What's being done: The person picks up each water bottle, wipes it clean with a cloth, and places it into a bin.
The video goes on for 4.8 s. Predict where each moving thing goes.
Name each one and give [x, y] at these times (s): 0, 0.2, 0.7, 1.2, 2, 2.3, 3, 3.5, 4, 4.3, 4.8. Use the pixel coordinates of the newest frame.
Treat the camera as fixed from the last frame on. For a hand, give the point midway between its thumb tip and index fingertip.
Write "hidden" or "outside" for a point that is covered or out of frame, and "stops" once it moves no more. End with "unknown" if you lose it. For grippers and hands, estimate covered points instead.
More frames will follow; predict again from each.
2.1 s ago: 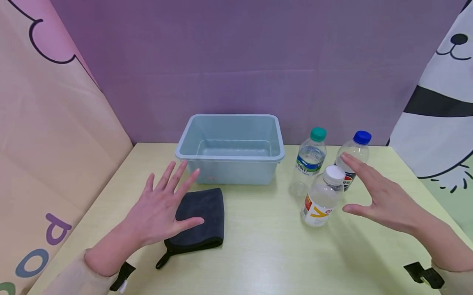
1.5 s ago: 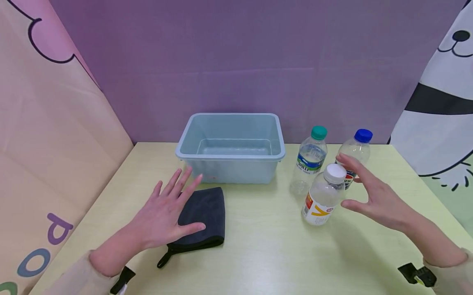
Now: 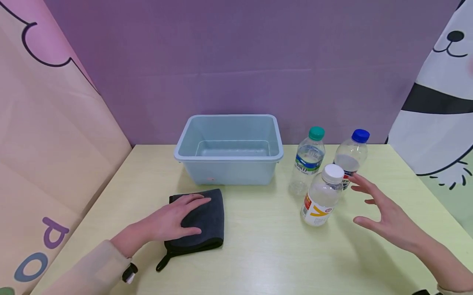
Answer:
dark gray cloth: [197, 220] [197, 220] [197, 221] [198, 225] [205, 224] [215, 220] [242, 213] [256, 210] [269, 203] [282, 197] [299, 196]
left hand: [200, 212] [201, 215] [201, 218] [200, 222] [204, 216] [213, 212] [235, 204] [248, 201] [257, 198] [268, 192] [284, 188]
right hand: [342, 195] [343, 195] [344, 194] [345, 192] [339, 191] [334, 192] [323, 191] [319, 188] stops

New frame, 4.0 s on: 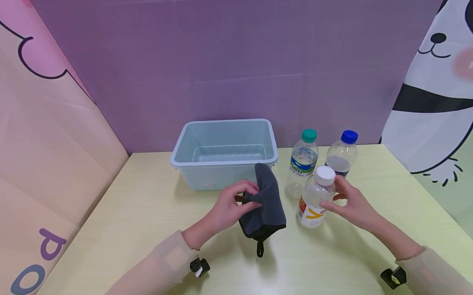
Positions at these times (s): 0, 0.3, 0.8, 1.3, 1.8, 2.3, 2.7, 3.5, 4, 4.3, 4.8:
dark gray cloth: [264, 205] [276, 199] [293, 197] [298, 197] [301, 201] [296, 212] [298, 204] [296, 207] [298, 208] [301, 197] [289, 202]
left hand: [253, 201] [264, 194] [280, 190] [285, 190] [289, 194] [285, 203] [286, 196] [286, 199] [286, 199] [289, 188] [278, 193]

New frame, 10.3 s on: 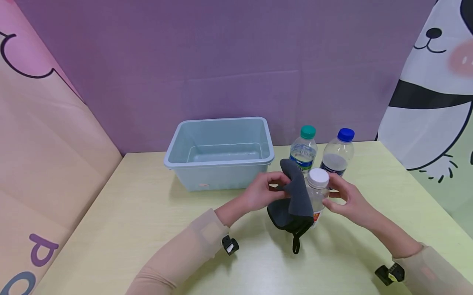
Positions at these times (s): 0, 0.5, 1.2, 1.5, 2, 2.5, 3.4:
dark gray cloth: [292, 201] [289, 201] [277, 204] [270, 203] [266, 202] stops
left hand: [283, 190] [280, 191] [269, 194] [263, 194] [257, 192] stops

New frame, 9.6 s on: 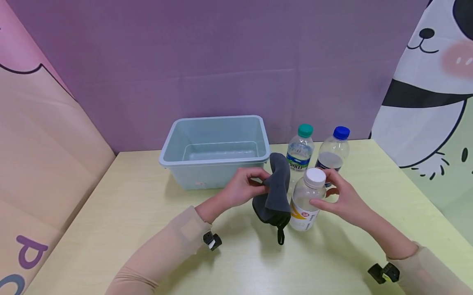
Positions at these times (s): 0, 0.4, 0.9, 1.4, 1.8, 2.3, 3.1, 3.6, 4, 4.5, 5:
dark gray cloth: [273, 193] [280, 188] [289, 189] [290, 192] [285, 204] [287, 195] [286, 199] [284, 205] [289, 192] [282, 193] [262, 198]
left hand: [264, 185] [270, 179] [279, 180] [282, 183] [276, 194] [279, 186] [278, 190] [276, 196] [281, 183] [274, 186] [254, 190]

